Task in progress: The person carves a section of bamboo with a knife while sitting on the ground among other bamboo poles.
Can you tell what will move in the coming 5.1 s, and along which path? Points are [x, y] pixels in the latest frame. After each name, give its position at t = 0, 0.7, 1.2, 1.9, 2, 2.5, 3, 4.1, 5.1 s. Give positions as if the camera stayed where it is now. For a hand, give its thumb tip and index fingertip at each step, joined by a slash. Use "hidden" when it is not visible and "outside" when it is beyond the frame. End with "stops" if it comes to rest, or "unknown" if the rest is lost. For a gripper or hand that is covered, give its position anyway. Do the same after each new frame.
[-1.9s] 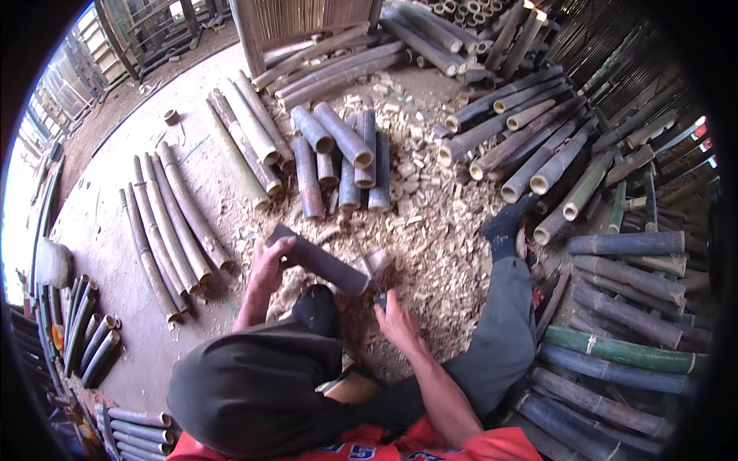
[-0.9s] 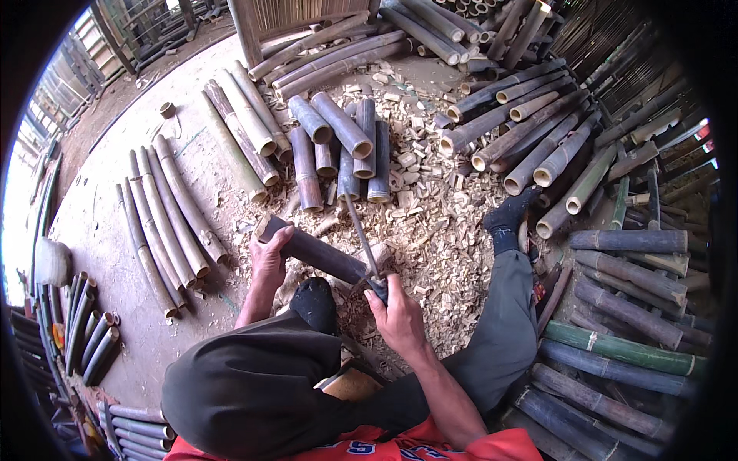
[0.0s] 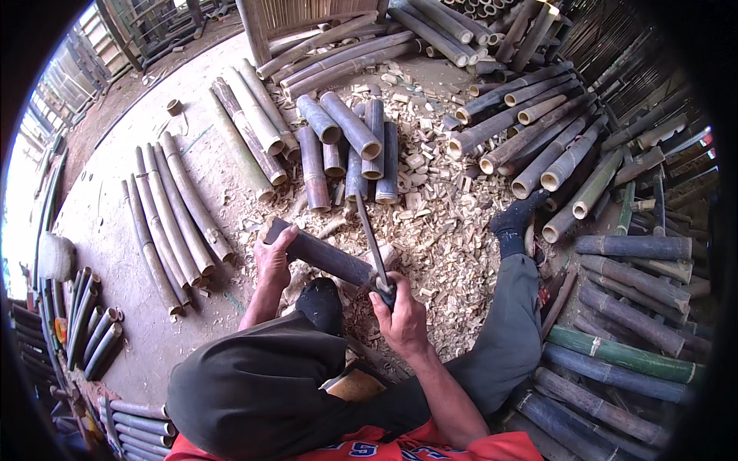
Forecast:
long knife with dark handle: [375, 249] [369, 253] [374, 246] [375, 254] [378, 243] [378, 259] [370, 265] [385, 264] [383, 267]
short dark bamboo tube: [319, 254] [321, 254] [317, 256] [321, 252] [319, 254] [324, 255] [326, 255] [230, 191] [239, 188]
left hand: [294, 229]/[284, 225] [297, 238]/[293, 226] [294, 236]/[288, 229] [298, 240]/[295, 225] [296, 245]/[291, 228] [298, 241]/[290, 227] [308, 241]/[299, 224] [279, 208]/[258, 196] [314, 140]/[326, 142]

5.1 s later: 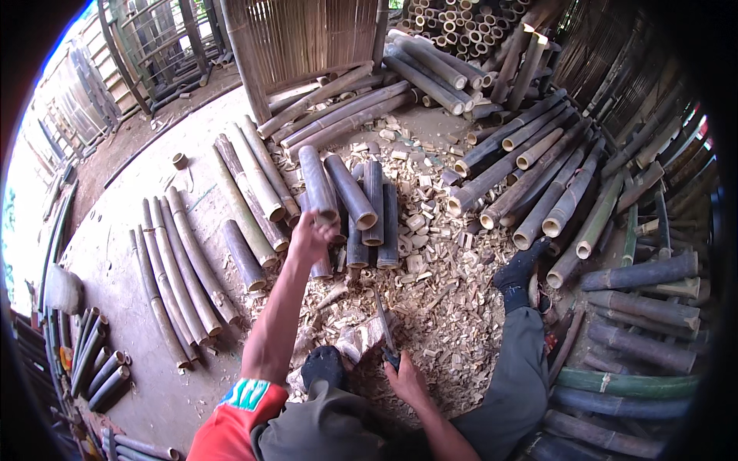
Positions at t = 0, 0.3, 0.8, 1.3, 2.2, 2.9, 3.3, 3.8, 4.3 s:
short dark bamboo tube: [317, 184] [322, 286] [316, 322] [317, 323] [323, 321] [321, 323] [319, 321] [319, 317] [330, 317]
left hand: [314, 208]/[326, 208] [327, 261]/[322, 257] [303, 297]/[295, 297] [306, 306]/[302, 302] [307, 305]/[304, 303] [305, 307]/[302, 301] [301, 300]/[296, 298] [308, 300]/[301, 296] [315, 302]/[310, 290]

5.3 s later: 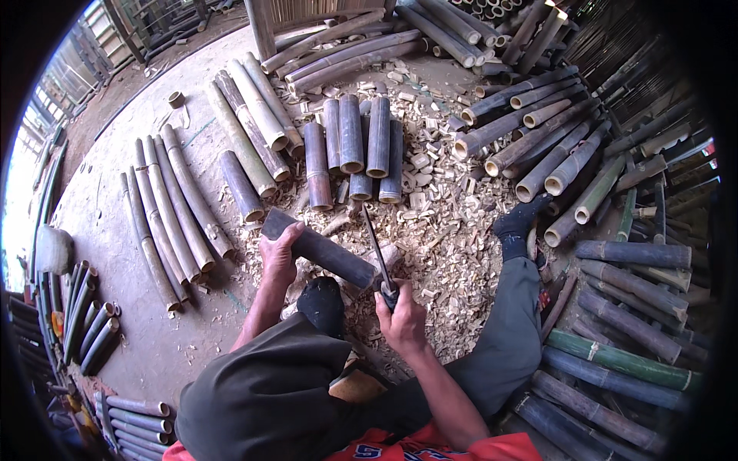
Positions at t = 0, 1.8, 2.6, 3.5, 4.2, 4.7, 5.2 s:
long knife with dark handle: [379, 255] [380, 252] [363, 252] [381, 247] [376, 257] [381, 247] [380, 260]
left hand: [298, 223]/[290, 222] [290, 228]/[285, 223] [291, 228]/[286, 224] [297, 237]/[292, 229] [291, 236]/[287, 230] [290, 233]/[285, 228] [292, 244]/[288, 232]

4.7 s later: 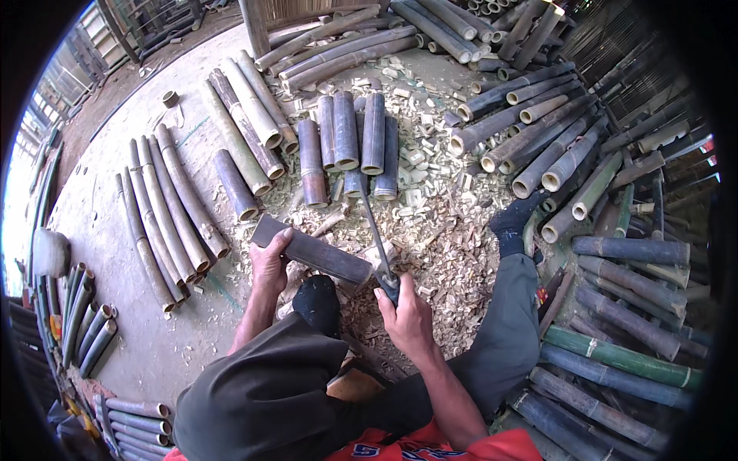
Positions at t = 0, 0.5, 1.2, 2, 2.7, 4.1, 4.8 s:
long knife with dark handle: [379, 244] [379, 258] [369, 252] [393, 258] [383, 266] [368, 256] [367, 250]
short dark bamboo tube: [312, 250] [314, 253] [312, 257] [312, 220] [316, 251] stops
left hand: [287, 231]/[283, 226] [289, 241]/[285, 229] [282, 266]/[281, 232] [314, 236]/[330, 208] [288, 227]/[284, 224] [288, 232]/[289, 228] [291, 215]/[284, 217]
right hand: [380, 290]/[394, 283] [375, 297]/[390, 289] [373, 300]/[390, 295] [384, 295]/[402, 286] [385, 305]/[397, 296] [373, 299]/[388, 291] [375, 295]/[390, 290]

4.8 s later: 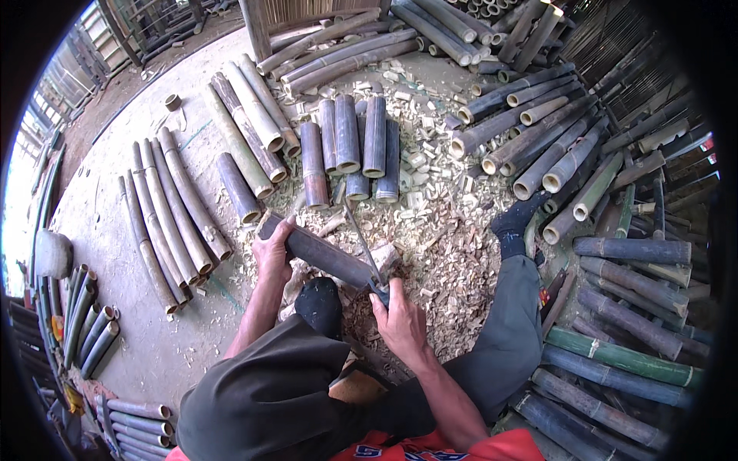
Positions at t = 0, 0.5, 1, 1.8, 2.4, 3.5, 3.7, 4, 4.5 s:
long knife with dark handle: [367, 252] [376, 251] [374, 272] [378, 267] [370, 246] [380, 260] [383, 260] [370, 247] [384, 263]
left hand: [291, 218]/[285, 220] [291, 220]/[282, 217] [298, 228]/[294, 221] [291, 240]/[290, 228] [290, 231]/[285, 220] [295, 226]/[285, 217] [295, 227]/[287, 217] [295, 231]/[288, 218] [295, 239]/[292, 221]

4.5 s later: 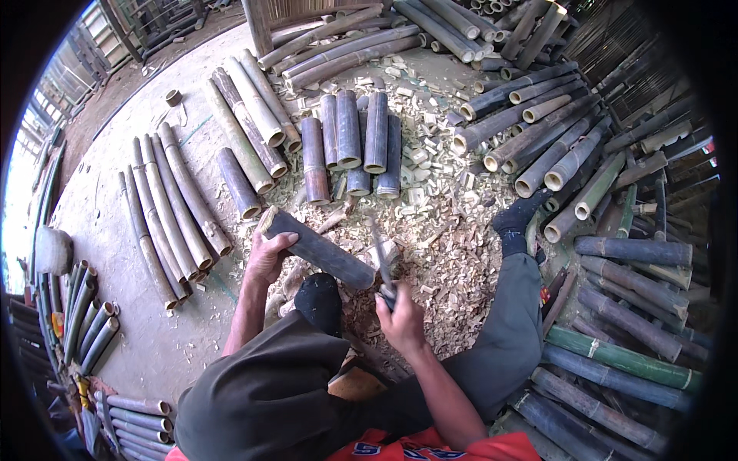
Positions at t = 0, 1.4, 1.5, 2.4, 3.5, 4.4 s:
long knife with dark handle: [382, 260] [370, 256] [366, 246] [378, 266] [367, 247] [372, 245]
left hand: [292, 236]/[289, 218] [290, 226]/[279, 215] [289, 229]/[278, 216] [292, 239]/[282, 214] [286, 254]/[277, 221] [285, 255]/[273, 223]

